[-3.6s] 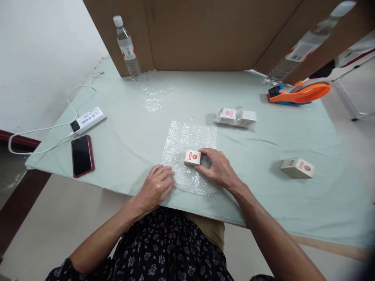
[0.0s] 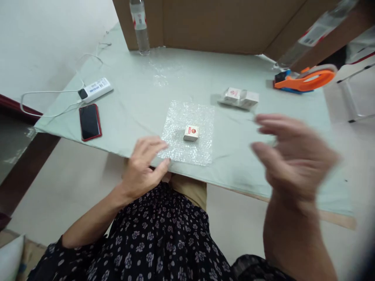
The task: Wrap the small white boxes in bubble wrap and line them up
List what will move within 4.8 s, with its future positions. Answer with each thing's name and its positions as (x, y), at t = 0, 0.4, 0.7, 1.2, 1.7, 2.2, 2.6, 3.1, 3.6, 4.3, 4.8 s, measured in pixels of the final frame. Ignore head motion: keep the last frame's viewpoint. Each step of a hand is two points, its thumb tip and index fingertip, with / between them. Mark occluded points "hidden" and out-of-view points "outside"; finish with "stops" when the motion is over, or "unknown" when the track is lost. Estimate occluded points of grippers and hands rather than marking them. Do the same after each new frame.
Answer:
small white box with red logo: (191, 133) (191, 133) (194, 133) (193, 133) (191, 136) (195, 134) (193, 136) (192, 140) (192, 141) (186, 141) (188, 140)
clear bubble wrap sheet: (188, 133) (190, 132) (193, 129) (193, 130) (192, 131) (193, 123) (193, 124) (192, 127) (191, 128) (186, 128) (187, 128)
left hand: (167, 158)/(168, 146) (176, 159)/(179, 155) (176, 153)/(179, 155) (179, 153)/(184, 151) (185, 150)/(188, 151) (192, 132)/(188, 137) (192, 133)/(191, 137) (190, 134)/(190, 139) (189, 137)/(188, 139) (168, 140)/(163, 142) (172, 143)/(164, 147)

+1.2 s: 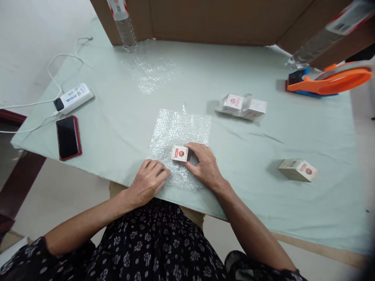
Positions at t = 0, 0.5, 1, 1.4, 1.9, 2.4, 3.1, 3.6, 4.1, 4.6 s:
small white box with red logo: (180, 154) (178, 157) (179, 160) (177, 161) (177, 165) (176, 167) (169, 165) (171, 165) stops
clear bubble wrap sheet: (180, 148) (176, 154) (178, 144) (178, 145) (177, 148) (176, 149) (171, 149) (171, 150) (175, 150) (178, 151)
left hand: (164, 175)/(170, 173) (168, 176)/(172, 178) (176, 157)/(172, 160) (177, 156)/(176, 160) (175, 157)/(175, 161) (174, 160)/(173, 162) (149, 163)/(145, 164) (153, 168)/(147, 169) (159, 159)/(152, 160) (162, 159)/(156, 159)
right hand: (183, 159)/(182, 147) (180, 165)/(180, 150) (190, 171)/(191, 156) (190, 162)/(191, 166) (189, 163)/(191, 166) (190, 173)/(185, 170) (176, 170)/(171, 164) (178, 169)/(173, 164) stops

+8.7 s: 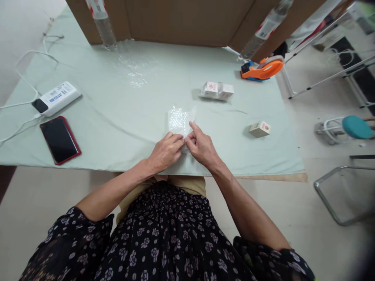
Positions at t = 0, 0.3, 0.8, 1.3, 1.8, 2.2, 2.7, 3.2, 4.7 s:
small white box with red logo: hidden hidden hidden (184, 148) (184, 147) (184, 146) (184, 146) (184, 146) (177, 142)
clear bubble wrap sheet: (181, 128) (180, 129) (180, 126) (182, 128) (181, 133) (181, 133) (182, 132) (182, 131) (182, 140)
left hand: (178, 146)/(183, 146) (177, 147)/(183, 147) (182, 140)/(180, 140) (183, 141)/(182, 138) (184, 141)/(184, 133) (184, 142)/(185, 141) (184, 142)/(186, 139) (184, 142)/(185, 138) (180, 141)/(170, 132)
right hand: (185, 140)/(186, 122) (188, 141)/(182, 126) (187, 145)/(176, 123) (194, 134)/(184, 117) (187, 127)/(183, 131) (184, 128)/(176, 125) (179, 119)/(183, 115) (180, 115)/(185, 116) (184, 140)/(187, 142)

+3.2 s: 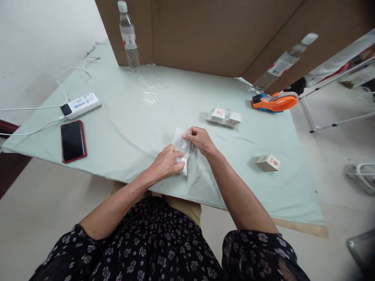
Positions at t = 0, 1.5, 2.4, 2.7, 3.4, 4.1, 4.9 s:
small white box with red logo: (181, 166) (174, 161) (177, 171) (176, 169) (176, 176) (176, 165) (177, 161)
clear bubble wrap sheet: (182, 151) (179, 160) (178, 165) (177, 164) (175, 172) (176, 164) (177, 158)
left hand: (181, 162)/(184, 158) (178, 160)/(170, 149) (182, 172)/(177, 169) (176, 167)/(175, 173) (173, 170)/(169, 166) (173, 164)/(179, 155) (180, 156)/(180, 151)
right hand: (182, 136)/(187, 137) (181, 161)/(183, 163) (180, 160)/(184, 162) (180, 161)/(184, 163) (180, 172)/(179, 174) (180, 166)/(178, 163) (181, 147)/(183, 152)

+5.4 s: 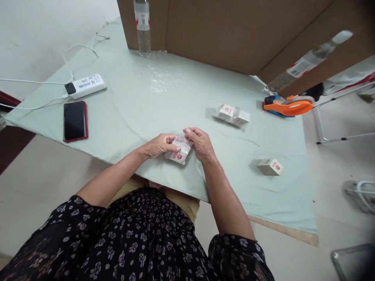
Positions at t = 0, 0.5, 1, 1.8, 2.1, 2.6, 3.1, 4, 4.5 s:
small white box with red logo: (178, 155) (179, 151) (180, 147) (183, 145) (183, 146) (183, 145) (182, 144) (184, 145) (190, 132)
clear bubble wrap sheet: (179, 151) (179, 148) (180, 145) (183, 143) (182, 144) (182, 143) (182, 144) (184, 144) (188, 133)
left hand: (182, 150)/(185, 143) (182, 146)/(185, 140) (182, 141)/(182, 133) (181, 142)/(181, 133) (181, 141)/(181, 132) (181, 141)/(182, 133) (181, 139)/(181, 133) (181, 139)/(181, 134) (188, 127)/(186, 124)
right hand: (185, 129)/(185, 132) (187, 129)/(187, 133) (191, 130)/(189, 133) (188, 129)/(188, 132) (188, 131)/(188, 133) (191, 128)/(189, 131) (188, 137)/(185, 139) (193, 141)/(189, 138) (217, 150)/(212, 147)

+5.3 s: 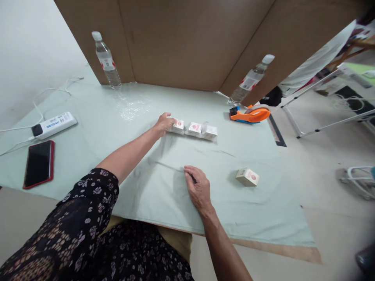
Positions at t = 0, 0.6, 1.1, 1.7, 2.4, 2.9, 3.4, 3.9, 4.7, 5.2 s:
clear bubble wrap sheet: (134, 108) (134, 108) (131, 104) (133, 107) (131, 165) (135, 166) (137, 173) (138, 182) (136, 195) (135, 200)
left hand: (176, 122)/(172, 115) (178, 120)/(173, 115) (131, 124)/(133, 119) (128, 125)/(131, 124) (104, 195)/(114, 193) (106, 155)/(112, 146) (126, 143)/(132, 136) (134, 153)/(134, 153) (146, 160)/(141, 162) (146, 166)/(143, 168)
right hand: (187, 174)/(182, 171) (187, 172)/(182, 170) (187, 171)/(184, 168) (187, 171)/(184, 169) (174, 177)/(173, 173) (155, 144)/(156, 139) (154, 149)/(157, 147) (150, 149)/(151, 150) (149, 146)/(144, 150) (155, 162)/(146, 158)

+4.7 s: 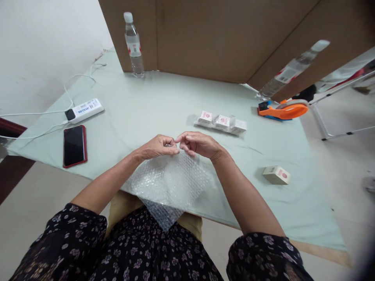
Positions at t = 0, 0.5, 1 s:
left hand: (179, 152)/(173, 153) (180, 157)/(175, 159) (180, 159)/(175, 159)
right hand: (185, 137)/(177, 142) (190, 154)/(180, 149) (195, 156)/(196, 154)

